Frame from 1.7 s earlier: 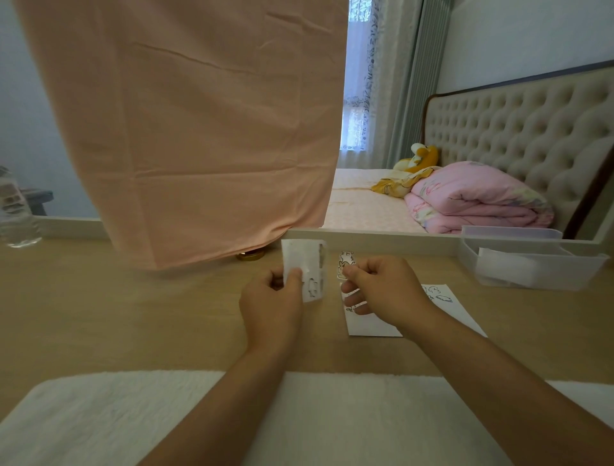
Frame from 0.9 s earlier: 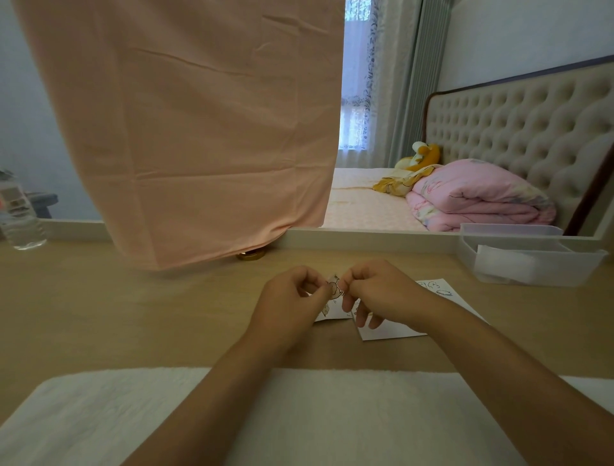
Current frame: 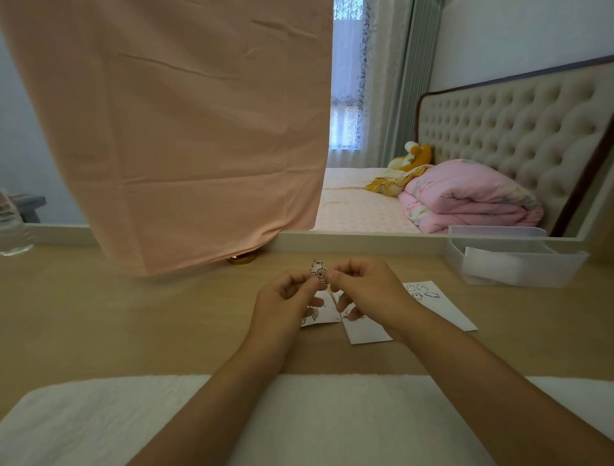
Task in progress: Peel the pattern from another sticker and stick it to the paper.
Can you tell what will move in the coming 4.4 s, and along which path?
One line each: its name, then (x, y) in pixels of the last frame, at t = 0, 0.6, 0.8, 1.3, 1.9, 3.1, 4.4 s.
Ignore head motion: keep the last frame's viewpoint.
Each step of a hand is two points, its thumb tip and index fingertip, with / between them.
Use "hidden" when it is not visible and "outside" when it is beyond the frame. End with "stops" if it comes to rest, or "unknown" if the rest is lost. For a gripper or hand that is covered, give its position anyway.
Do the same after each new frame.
small cartoon cat sticker: (319, 270) (377, 263) (395, 277) (404, 300) (409, 305) (417, 304) (417, 304)
left hand: (316, 277)/(320, 274) (355, 275)/(356, 254) (373, 296)/(375, 279) (384, 307)/(384, 289) (398, 310)/(397, 291) (402, 313)/(416, 296) (416, 315)/(411, 289)
right hand: (325, 272)/(324, 278) (384, 262)/(388, 273) (404, 278)/(409, 287) (407, 300)/(427, 306) (411, 303)/(426, 306) (430, 316)/(414, 296) (421, 318)/(413, 291)

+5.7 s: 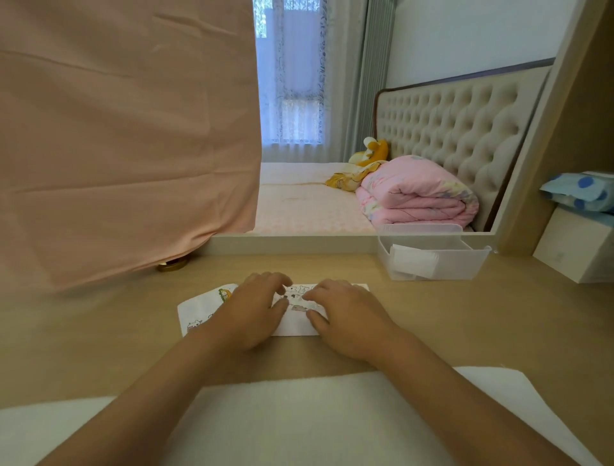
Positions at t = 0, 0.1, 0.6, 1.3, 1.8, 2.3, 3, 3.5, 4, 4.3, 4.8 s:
white sticker backing sheet: (203, 309) (203, 309) (199, 309) (191, 308) (187, 324) (182, 326) (163, 272) (169, 309) (152, 273) (150, 273) (155, 279)
yellow-orange taco sticker: (224, 294) (223, 294) (217, 294) (218, 279) hidden hidden (209, 264) hidden hidden hidden hidden
left hand: (287, 296)/(294, 280) (256, 297)/(265, 277) (218, 324)/(212, 287) (208, 291)/(215, 287) (215, 289)/(220, 286) (217, 290)/(224, 287) (199, 270)/(211, 273) (199, 274)/(208, 282) (201, 273)/(210, 278) (202, 275)/(209, 275) (202, 278)/(208, 282)
right hand: (308, 306)/(302, 291) (285, 305)/(279, 288) (232, 308)/(238, 279) (232, 275)/(225, 260) (214, 278)/(212, 272) (222, 275)/(214, 277) (209, 274)/(209, 265) (206, 278)/(203, 276) (213, 272)/(206, 264) (211, 269)/(207, 266) (216, 267)/(211, 276)

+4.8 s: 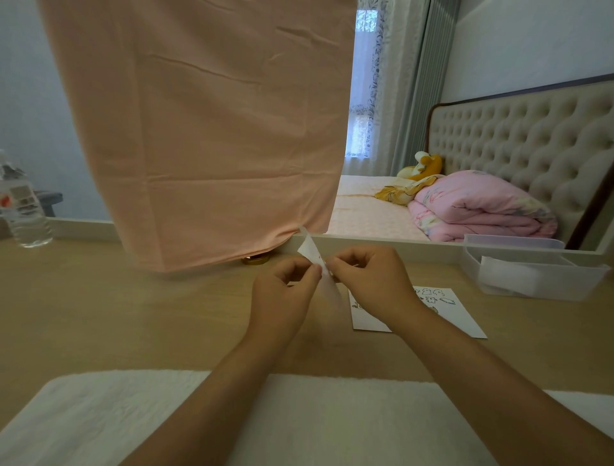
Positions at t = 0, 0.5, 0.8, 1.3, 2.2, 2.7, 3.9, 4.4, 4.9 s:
white sticker backing sheet: (315, 258) (317, 272) (319, 266) (322, 252) (314, 253) (319, 254) (326, 297) (320, 270) (325, 295)
left hand: (316, 268)/(323, 272) (311, 267)/(315, 277) (314, 268)/(325, 268) (318, 256)/(322, 258) (316, 267)/(317, 261) (319, 268)/(318, 262) (342, 281)/(332, 269) (321, 278)/(320, 274) (319, 273)/(322, 276)
right hand: (329, 259)/(325, 267) (325, 262)/(321, 275) (327, 260)/(323, 272) (325, 263)/(323, 264) (327, 267)/(320, 261) (337, 257)/(330, 263) (331, 269)/(332, 270) (323, 267)/(329, 275) (331, 264)/(340, 283)

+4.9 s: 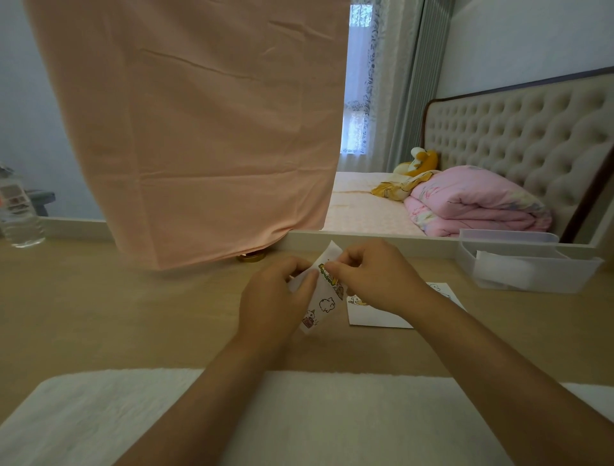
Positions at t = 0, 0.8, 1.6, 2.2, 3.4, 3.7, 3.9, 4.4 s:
white sticker backing sheet: (321, 291) (323, 286) (316, 283) (321, 291) (320, 282) (312, 288) (317, 298) (312, 321)
yellow-orange taco sticker: (327, 274) (323, 269) (313, 254) hidden (335, 275) (340, 269) (338, 271) (342, 277)
left hand: (315, 269)/(318, 272) (310, 261)/(315, 259) (300, 258)/(305, 259) (311, 261)/(319, 261) (313, 262)/(315, 263) (296, 257)/(304, 255) (296, 266)/(306, 262) (329, 259)/(339, 264)
right hand: (327, 260)/(336, 279) (330, 263)/(327, 274) (328, 263)/(318, 244) (322, 255)/(323, 261) (332, 259)/(334, 267) (339, 259)/(336, 263) (341, 263)/(333, 264) (342, 267)/(334, 266)

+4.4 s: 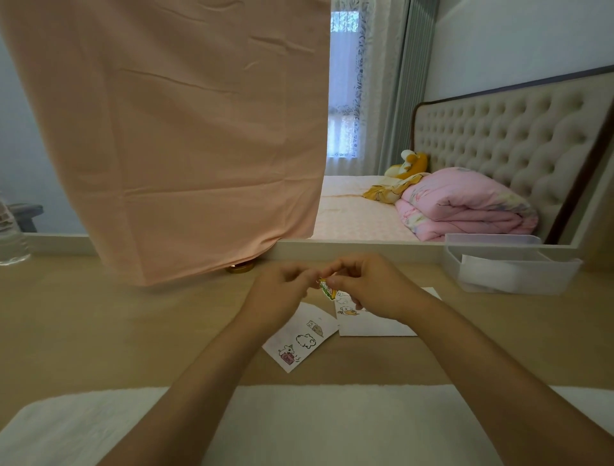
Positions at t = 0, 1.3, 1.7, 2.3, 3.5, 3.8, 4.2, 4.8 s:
yellow-orange taco sticker: (327, 288) (415, 275) (431, 305) (427, 311) stops
left hand: (314, 270)/(324, 275) (404, 263)/(415, 262) (415, 305)/(419, 299) (416, 304)/(423, 289) (424, 314)/(433, 301) (436, 314)/(434, 294) (440, 315)/(434, 296) (437, 318)/(429, 305)
right hand: (328, 277)/(319, 278) (427, 268)/(428, 276) (445, 299)/(448, 305) (432, 305)/(441, 311) (450, 326)/(436, 302) (449, 326)/(434, 302) (458, 324)/(454, 315) (444, 323)/(431, 299)

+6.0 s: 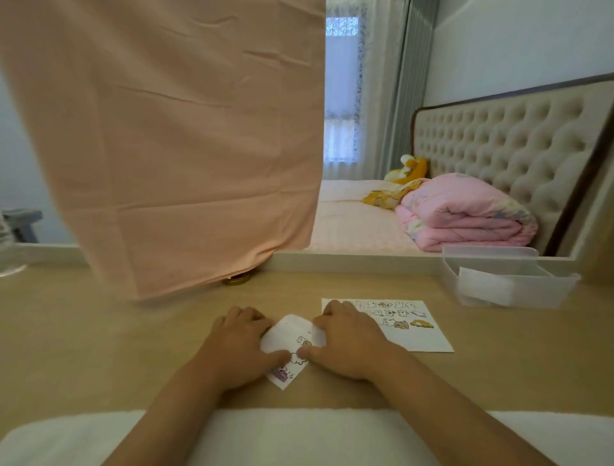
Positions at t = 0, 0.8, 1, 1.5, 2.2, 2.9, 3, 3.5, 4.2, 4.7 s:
white sticker backing sheet: (291, 350) (294, 324) (299, 328) (298, 328) (289, 330) (293, 323) (298, 322) (282, 308) (291, 316) (293, 331)
left hand: (291, 350)/(278, 317) (291, 324)/(298, 310) (295, 327)/(280, 285) (295, 326)/(296, 304) (295, 323)/(297, 320) (308, 318)/(301, 292) (304, 302)/(300, 292) (299, 310)/(295, 299) (297, 305)/(299, 296) (292, 318)/(303, 307)
right hand: (298, 349)/(314, 324) (316, 288)/(319, 274) (313, 293)/(320, 273) (303, 311)/(300, 295) (296, 319)/(297, 311) (310, 299)/(309, 299) (314, 294)/(314, 293) (303, 306)/(299, 298) (303, 303)/(296, 288) (298, 309)/(295, 301)

